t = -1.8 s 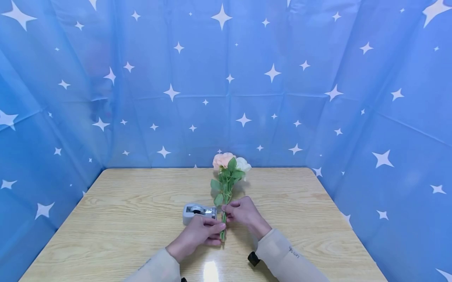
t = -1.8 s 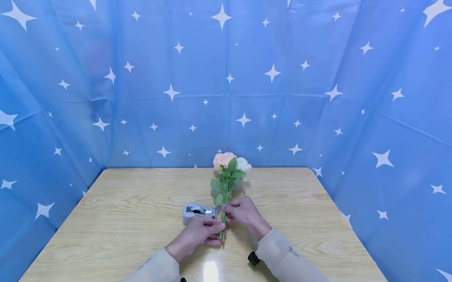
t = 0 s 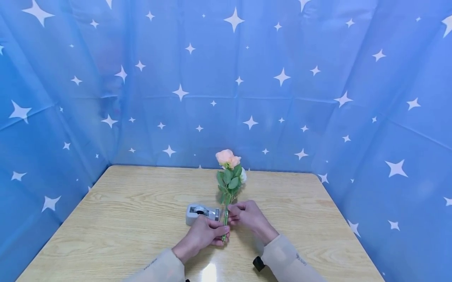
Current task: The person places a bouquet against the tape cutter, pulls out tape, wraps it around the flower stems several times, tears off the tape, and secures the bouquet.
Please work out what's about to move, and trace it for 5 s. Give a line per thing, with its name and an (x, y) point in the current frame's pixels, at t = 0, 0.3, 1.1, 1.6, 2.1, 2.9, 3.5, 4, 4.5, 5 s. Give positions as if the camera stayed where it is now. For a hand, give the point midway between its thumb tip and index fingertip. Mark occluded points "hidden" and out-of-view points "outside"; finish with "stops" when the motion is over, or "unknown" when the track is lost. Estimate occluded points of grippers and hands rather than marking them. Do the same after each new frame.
bouquet of pink and white roses: (230, 183) (230, 183) (229, 183) (228, 183) (227, 184) (227, 187) (225, 186) (227, 189) (233, 183) (235, 172)

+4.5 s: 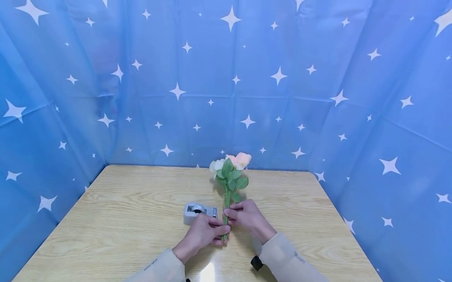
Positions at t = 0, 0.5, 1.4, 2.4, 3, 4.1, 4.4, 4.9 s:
bouquet of pink and white roses: (230, 182) (232, 171) (235, 160) (235, 160) (237, 160) stops
left hand: (235, 229) (235, 225) (239, 224) (241, 221) (243, 223) stops
right hand: (231, 212) (232, 206) stops

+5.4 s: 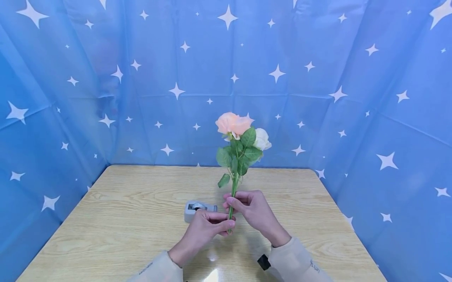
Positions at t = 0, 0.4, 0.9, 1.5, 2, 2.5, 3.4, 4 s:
bouquet of pink and white roses: (237, 157) (236, 157) (237, 158) (243, 163) (246, 164) (251, 166) (269, 184) (277, 191)
left hand: (240, 221) (240, 222) (239, 220) (243, 222) (240, 221) (231, 216) (203, 201) (190, 197)
right hand: (231, 203) (231, 204) (231, 204) (235, 206) (239, 203) (248, 204) (277, 215) (289, 221)

